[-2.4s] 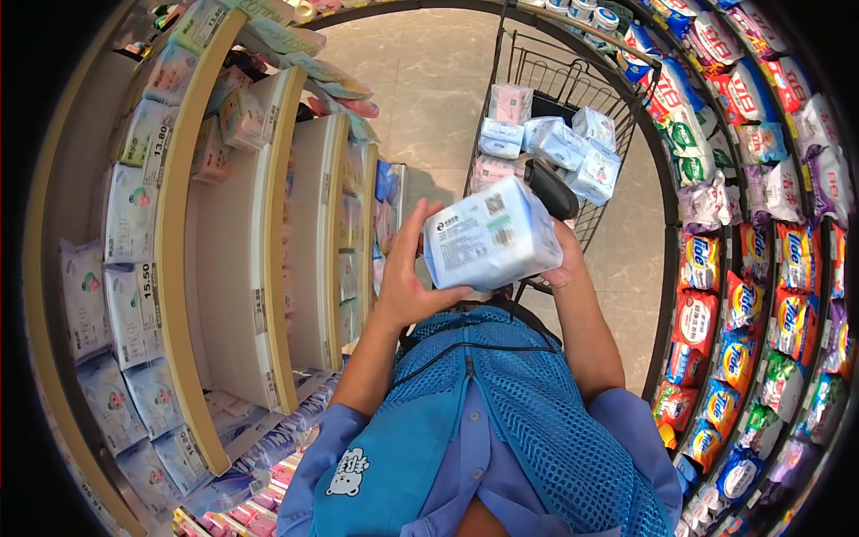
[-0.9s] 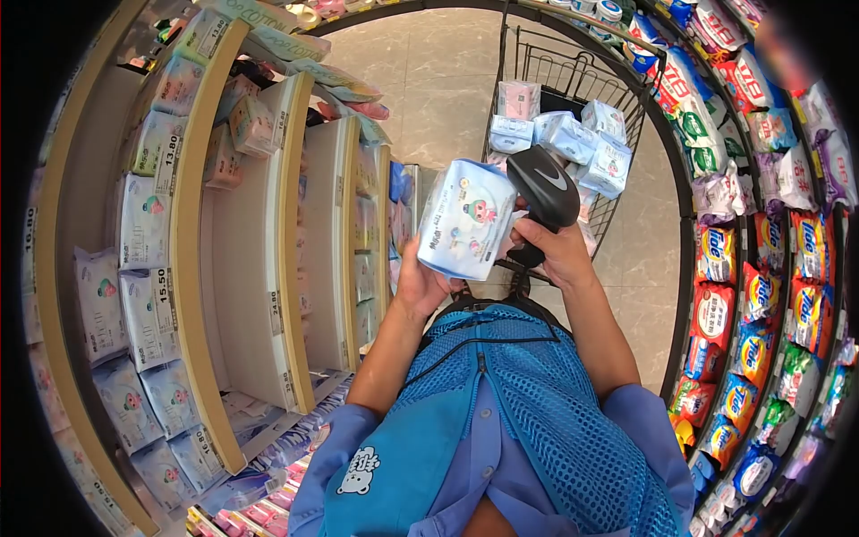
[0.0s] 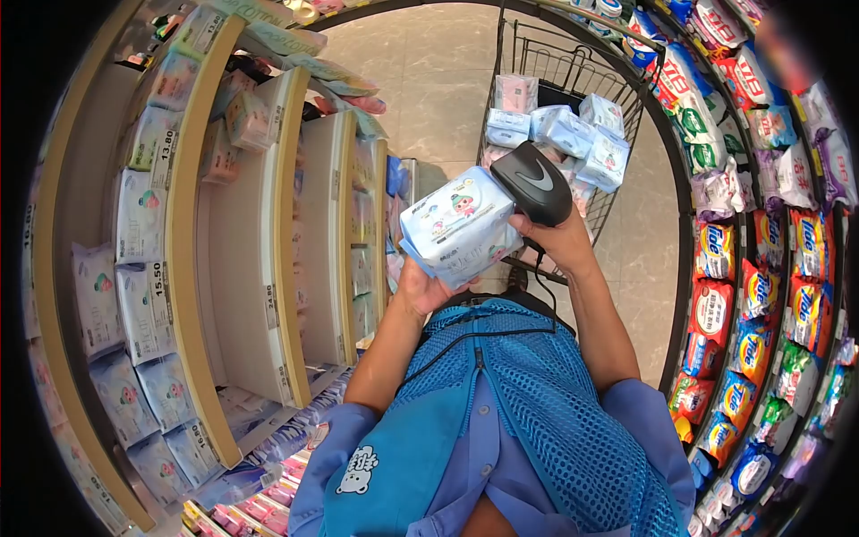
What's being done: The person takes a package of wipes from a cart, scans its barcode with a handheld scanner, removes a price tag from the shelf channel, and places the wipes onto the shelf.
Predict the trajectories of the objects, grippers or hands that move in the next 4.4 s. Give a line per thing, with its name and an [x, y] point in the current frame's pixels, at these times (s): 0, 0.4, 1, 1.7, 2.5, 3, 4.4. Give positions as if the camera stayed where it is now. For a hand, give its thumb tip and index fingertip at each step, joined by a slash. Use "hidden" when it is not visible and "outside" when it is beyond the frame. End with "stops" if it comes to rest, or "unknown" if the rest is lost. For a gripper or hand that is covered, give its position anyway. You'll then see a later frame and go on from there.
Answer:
light blue soft package: [459, 226] [463, 211] [499, 200] [461, 197] [476, 216] [482, 215] [474, 231]
black handheld barcode scanner: [533, 188] [534, 179] [549, 168] [566, 175] [557, 182] [577, 207] [559, 219]
left hand: [419, 227]/[466, 226] [427, 225]/[454, 210] [463, 224]/[431, 181] [461, 239]/[383, 175] [465, 255]/[484, 240] [448, 249]/[417, 193] [460, 263]/[434, 201]
right hand: [512, 217]/[517, 191] [512, 209]/[515, 186] [532, 189]/[510, 176] [550, 187]/[540, 176] [553, 206]/[535, 192] [537, 239]/[541, 214] [517, 229]/[528, 207]

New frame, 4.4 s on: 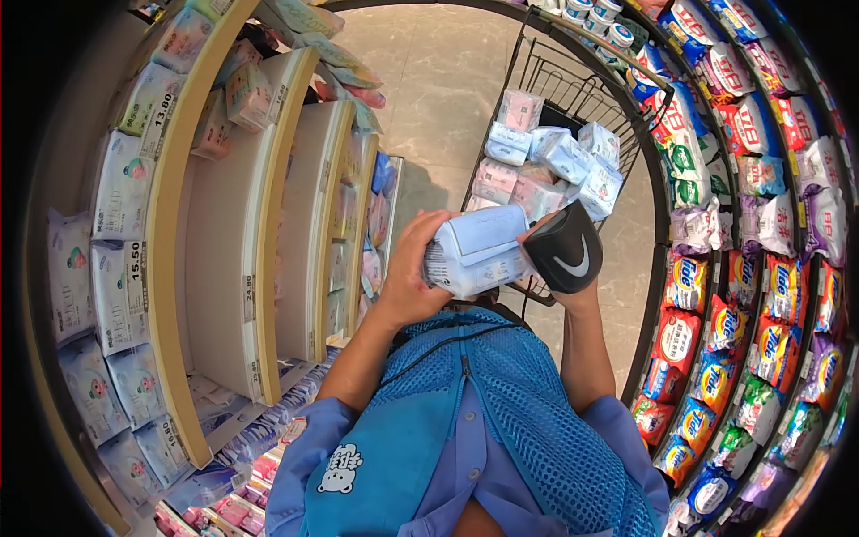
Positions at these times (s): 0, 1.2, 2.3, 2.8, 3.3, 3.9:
light blue soft package: [479, 250] [447, 235] [475, 254] [487, 242] [493, 230] [488, 208]
black handheld barcode scanner: [564, 250] [509, 347] [561, 240] [569, 232] [570, 220] [568, 220]
left hand: [460, 279]/[444, 215] [412, 237]/[433, 200] [456, 293]/[415, 194] [450, 270]/[442, 195] [451, 257]/[464, 206] [444, 239]/[446, 194]
right hand: [522, 253]/[536, 234] [496, 322]/[497, 308] [543, 273]/[527, 233] [531, 262]/[539, 216] [541, 246]/[535, 212] [530, 239]/[542, 202]

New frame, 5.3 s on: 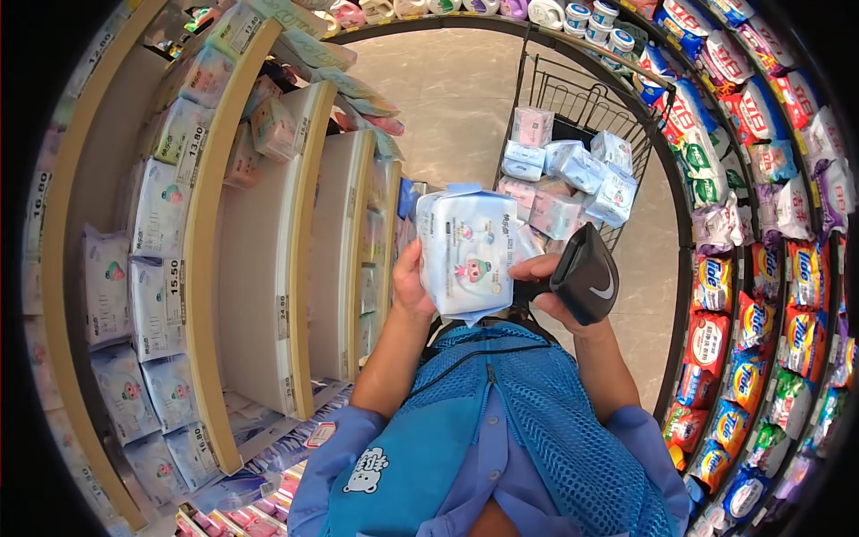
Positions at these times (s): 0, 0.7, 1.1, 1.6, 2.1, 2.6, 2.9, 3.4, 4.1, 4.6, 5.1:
light blue soft package: [467, 252] [497, 255] [498, 259] [474, 240] [464, 234] [439, 235] [451, 231] [443, 236] [439, 233] [427, 228] [438, 222]
black handheld barcode scanner: [582, 275] [588, 246] [595, 259] [517, 320] [472, 324] [507, 311] [506, 300] [462, 325] [450, 327] [476, 334] [553, 256]
left hand: [414, 241]/[450, 222] [470, 299]/[449, 211] [468, 298]/[459, 223] [446, 247]/[427, 210] [432, 265]/[427, 211] [379, 259]/[413, 215] [395, 248]/[436, 212] [397, 232]/[441, 212] [396, 224]/[438, 210] [384, 222]/[421, 201] [385, 231]/[418, 208]
right hand: [535, 306]/[536, 272] [545, 266]/[553, 239] [544, 270]/[553, 242] [513, 300]/[519, 279] [489, 305]/[482, 290] [503, 294]/[504, 265] [496, 293]/[498, 258] [477, 304]/[455, 278] [465, 305]/[439, 281] [476, 314]/[467, 293] [514, 278]/[525, 238]

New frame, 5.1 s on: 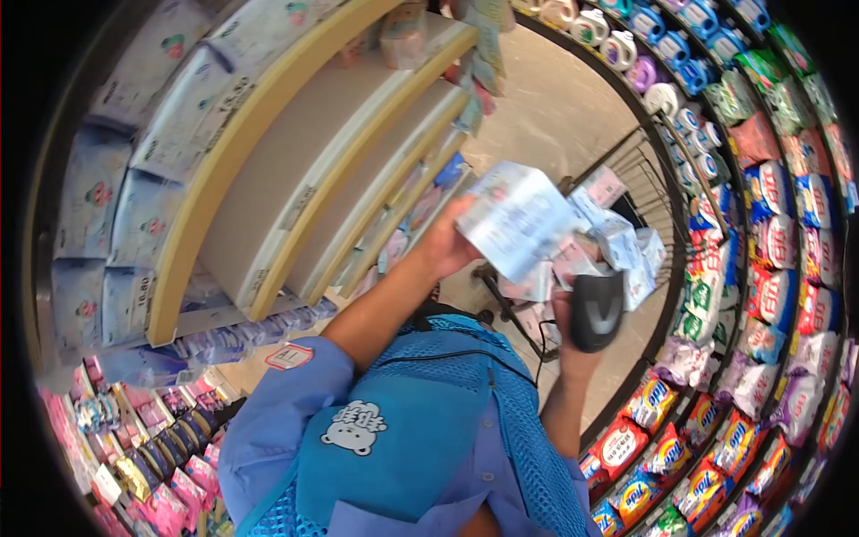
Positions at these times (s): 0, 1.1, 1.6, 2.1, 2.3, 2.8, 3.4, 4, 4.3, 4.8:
light blue soft package: [517, 220] [546, 246] [534, 236] [544, 241] [552, 248] [546, 272] [532, 273] stops
black handheld barcode scanner: [595, 310] [551, 342] [536, 341] [618, 294] [624, 297] [626, 293] [610, 274] [606, 267] stops
left hand: [468, 195]/[504, 195] [500, 234]/[519, 205] [504, 235]/[495, 186] [514, 258]/[506, 198] [521, 269]/[513, 206] [510, 255]/[513, 223] [501, 233]/[518, 256] [491, 228]/[517, 258] [491, 228]/[518, 256] [485, 223]/[518, 257]
right hand: [552, 307]/[581, 282] [553, 318]/[563, 301] [543, 315]/[554, 300] [587, 290]/[599, 276] [593, 291]/[607, 279] [596, 291]/[607, 278] [582, 282]/[590, 268] [582, 275]/[586, 266] stops

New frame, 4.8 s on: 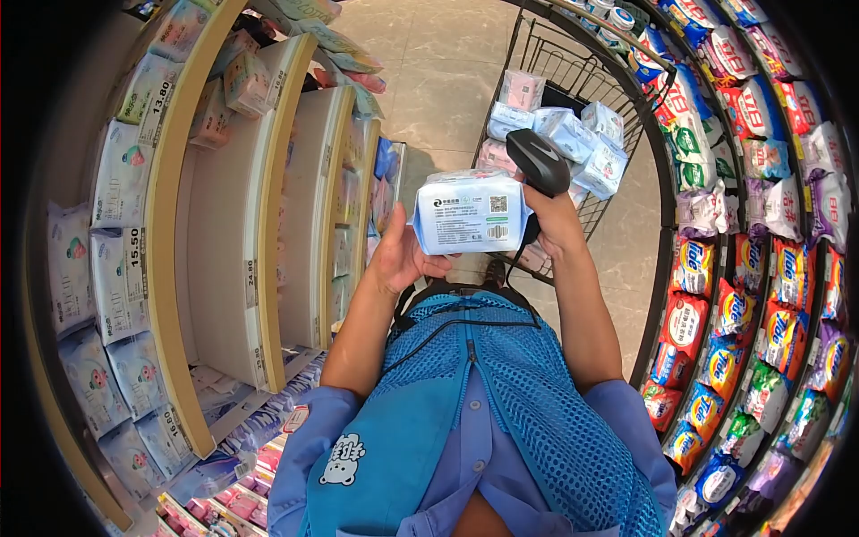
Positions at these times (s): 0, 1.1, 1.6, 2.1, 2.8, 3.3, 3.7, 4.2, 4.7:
light blue soft package: [468, 213] [457, 163] [480, 145] [476, 148] [476, 164] [475, 168] [477, 168] [471, 199] [451, 238]
black handheld barcode scanner: [538, 165] [587, 153] [626, 140] [629, 144] [635, 160] [639, 164] [639, 165] [607, 191] [548, 191]
left hand: [392, 202]/[449, 211] [400, 177]/[386, 139] [404, 143]/[430, 128] [395, 149]/[431, 132] [392, 164]/[435, 145] [389, 172]/[435, 154] [388, 166]/[432, 147] [413, 212]/[410, 165] [409, 258]/[408, 224]
right hand: [518, 187]/[516, 178] [531, 190]/[550, 133] [564, 163]/[587, 124] [562, 167]/[587, 126] [564, 190]/[590, 136] [566, 196]/[591, 140] [570, 196]/[588, 140] [549, 218]/[569, 174] [514, 228]/[523, 186]

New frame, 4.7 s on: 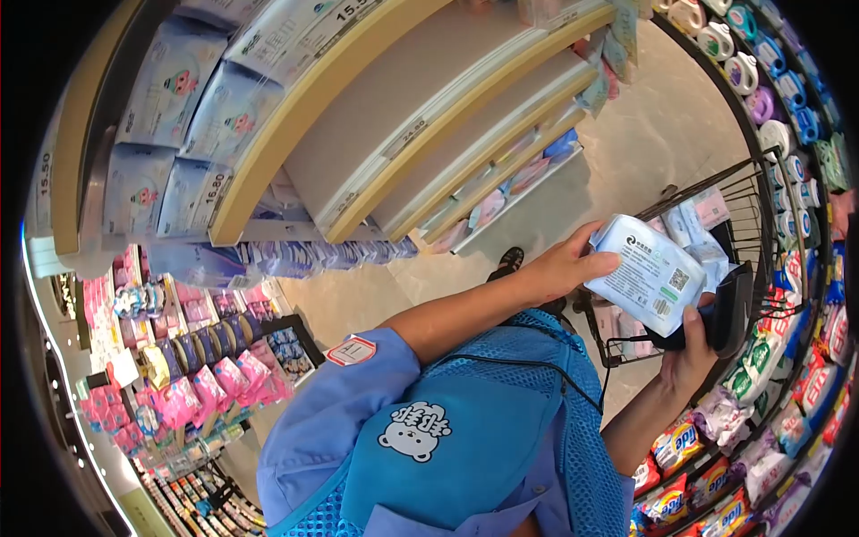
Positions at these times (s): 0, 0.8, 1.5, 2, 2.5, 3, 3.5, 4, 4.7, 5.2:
light blue soft package: [644, 274] [633, 295] [634, 310] [572, 310] [554, 307] [556, 298] [553, 289] [561, 290] stops
black handheld barcode scanner: [726, 313] [724, 319] [694, 376] [641, 373] [625, 377] [626, 363] [634, 347] [640, 351] stops
white 29.80 price tag: hidden hidden [348, 198] [345, 194] [342, 195] [341, 190] [373, 212] [390, 217] stops
left hand: [615, 259]/[615, 229] [594, 293]/[599, 248] [339, 196]/[340, 183] [340, 194]/[344, 185] [335, 193]/[335, 185] [333, 194]/[330, 191] [369, 191]/[374, 191] [391, 194]/[393, 198] stops
right hand: [688, 313]/[713, 292] [687, 322]/[705, 301] [668, 361]/[693, 346] [606, 360]/[639, 349] [586, 359]/[621, 349] [589, 347]/[621, 336] [590, 337]/[618, 328] [595, 339]/[630, 326] stops

